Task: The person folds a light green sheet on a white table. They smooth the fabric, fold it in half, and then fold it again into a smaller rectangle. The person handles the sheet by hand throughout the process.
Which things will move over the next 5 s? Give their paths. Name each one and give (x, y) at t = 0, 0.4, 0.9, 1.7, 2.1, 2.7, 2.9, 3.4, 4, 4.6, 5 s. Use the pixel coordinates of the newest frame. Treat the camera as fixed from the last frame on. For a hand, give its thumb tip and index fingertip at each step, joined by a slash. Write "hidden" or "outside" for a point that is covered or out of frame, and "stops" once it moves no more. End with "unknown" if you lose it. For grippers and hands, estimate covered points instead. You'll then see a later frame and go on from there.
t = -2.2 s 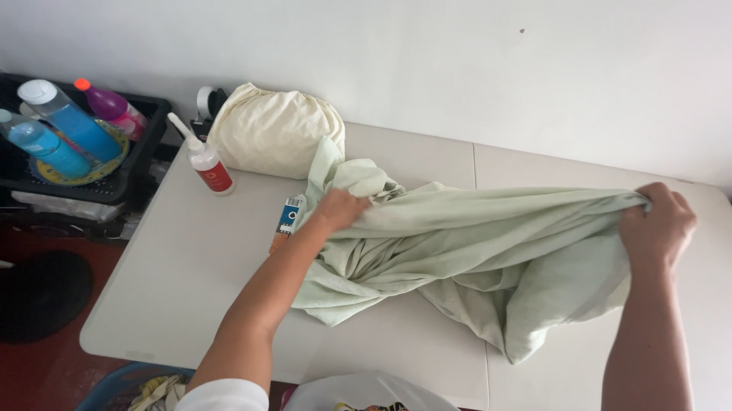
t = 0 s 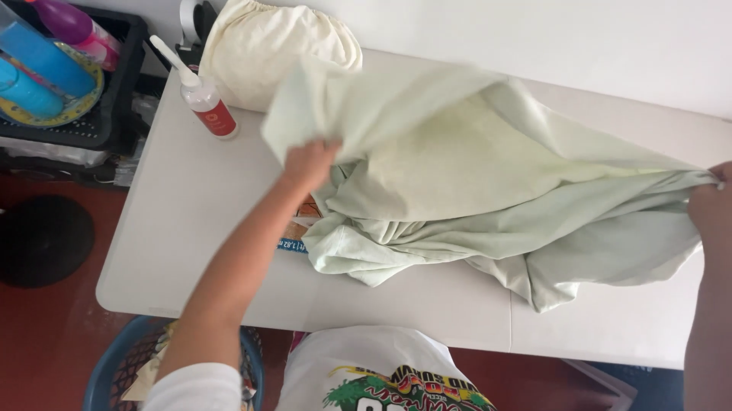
light green sheet: (475, 188) (473, 202) (464, 208) (456, 208) (473, 210) (454, 205) (468, 207) (475, 207) (441, 206) stops
left hand: (324, 161)/(339, 141) (333, 187)/(359, 161) (361, 240)/(350, 239) (339, 243)/(333, 216) (335, 192)/(339, 204) (453, 249)/(439, 240) (423, 227)/(422, 225) (397, 204)/(398, 170) (338, 227)/(340, 229) (349, 224)/(358, 224) (340, 252)/(346, 241)
right hand: (702, 186)/(703, 177) (689, 192)/(686, 178) (698, 208)/(685, 192) (686, 201)/(677, 190) (712, 213)/(691, 189) (655, 194)/(647, 181) (698, 199)/(691, 177) (705, 169)/(709, 155) (484, 212)/(479, 190) (407, 245)/(392, 242) (423, 208)/(409, 203)

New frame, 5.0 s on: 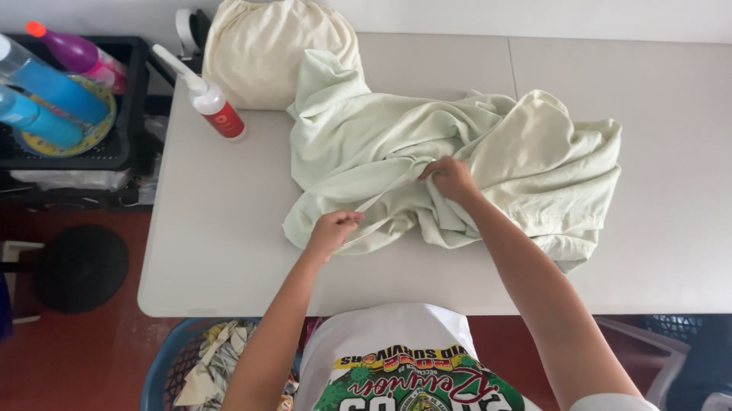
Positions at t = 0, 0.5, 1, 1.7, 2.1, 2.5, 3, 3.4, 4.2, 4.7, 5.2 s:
light green sheet: (448, 166) (447, 164) (446, 155) (477, 160) (477, 159) (467, 163) (458, 161) (463, 163) (461, 173) (483, 174) (483, 178)
left hand: (357, 227)/(362, 216) (377, 221)/(353, 189) (374, 247)/(353, 211) (446, 211)/(440, 176) (339, 188)/(361, 156) (372, 189)/(390, 178) (352, 207)/(364, 203) (266, 198)/(268, 183) (407, 208)/(403, 208) (333, 241)/(333, 239) (350, 233)/(331, 205)
right hand: (433, 174)/(419, 171) (397, 220)/(401, 199) (451, 163)/(441, 161) (433, 197)/(426, 186) (487, 199)/(471, 195) (485, 178)/(484, 139) (436, 200)/(438, 189) (508, 193)/(496, 182) (574, 155)/(577, 144) (694, 110)/(701, 104) (684, 126)/(691, 126)

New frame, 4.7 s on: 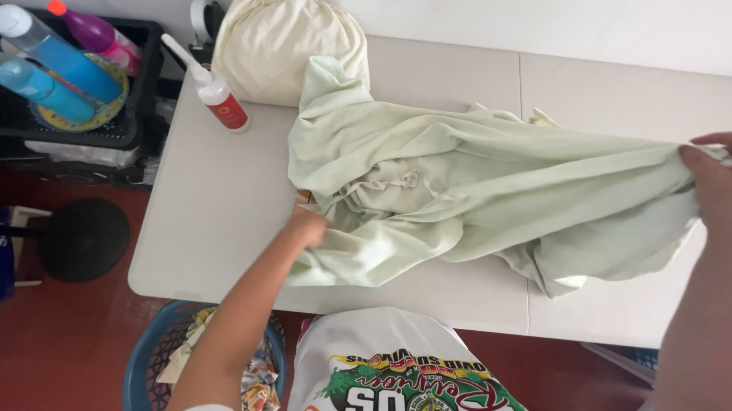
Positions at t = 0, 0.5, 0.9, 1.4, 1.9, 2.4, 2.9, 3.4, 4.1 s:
light green sheet: (469, 188) (470, 193) (459, 193) (449, 190) (449, 192) (443, 186) (441, 195) (444, 192) (443, 181)
left hand: (317, 238)/(319, 237) (334, 233)/(320, 203) (343, 252)/(316, 236) (337, 212)/(342, 204) (352, 252)/(335, 231) (328, 238)/(323, 233) (326, 256)/(329, 242) (330, 243)/(331, 241) (345, 215)/(341, 198)
right hand: (684, 147)/(692, 142) (676, 162)/(684, 162) (639, 173)/(643, 170) (517, 181)/(516, 169) (413, 225)/(408, 193) (422, 231)/(413, 211) (428, 239)/(420, 232) (429, 241)/(422, 230) (421, 228)/(422, 224)

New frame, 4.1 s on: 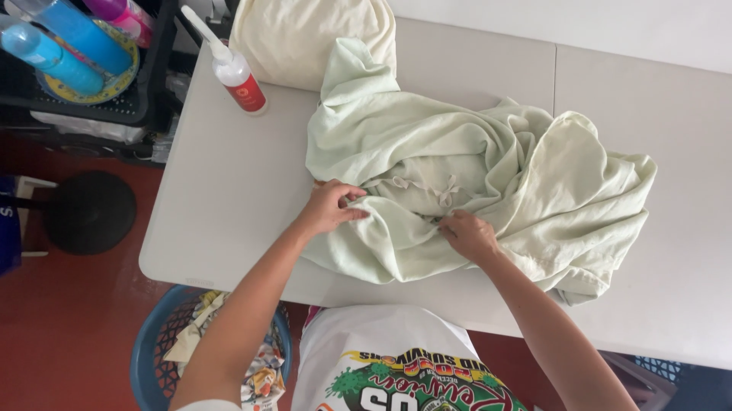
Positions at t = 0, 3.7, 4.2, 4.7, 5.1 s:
light green sheet: (471, 183) (540, 201) (541, 205) (567, 189) (552, 192)
left hand: (367, 215)/(363, 196) (457, 149)/(463, 133) (579, 180)/(563, 172) (514, 38)/(515, 32) (484, 48)/(491, 32)

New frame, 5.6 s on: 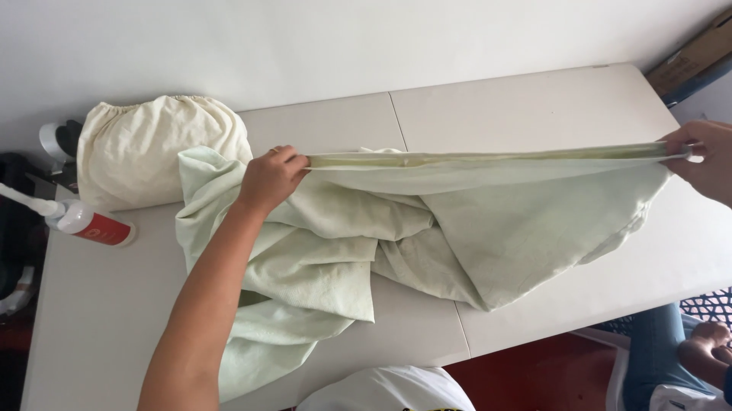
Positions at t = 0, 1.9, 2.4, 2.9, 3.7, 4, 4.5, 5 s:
light green sheet: (395, 228) (402, 226) (358, 237) (378, 226) (364, 242) (368, 242) (371, 249) (366, 249)
left hand: (305, 166)/(300, 167) (392, 200)/(386, 201) (416, 197)/(410, 188) (334, 228)/(336, 222) (346, 249)/(345, 230) (332, 281)/(324, 251) (280, 251)/(286, 250) (280, 290)/(269, 266)

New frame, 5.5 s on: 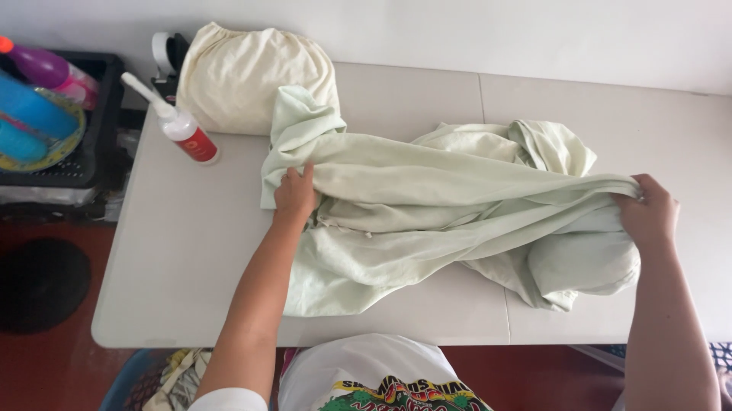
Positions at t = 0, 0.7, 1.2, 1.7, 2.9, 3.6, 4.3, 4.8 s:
light green sheet: (446, 211) (428, 203) (419, 213) (402, 208) (405, 215) (397, 211) (400, 207) (405, 206)
left hand: (314, 183)/(306, 157) (276, 148)/(291, 132) (306, 165)/(306, 167) (285, 168)/(296, 177) (320, 306)/(322, 289) (308, 272)/(304, 256) (310, 271)/(312, 266) (346, 252)/(355, 243)
right hand: (617, 191)/(619, 189) (611, 182)/(617, 181) (579, 186)/(580, 178) (497, 208)/(513, 175) (391, 321)/(380, 297) (379, 277)/(376, 255) (407, 217)/(407, 213) (393, 241)/(382, 230)

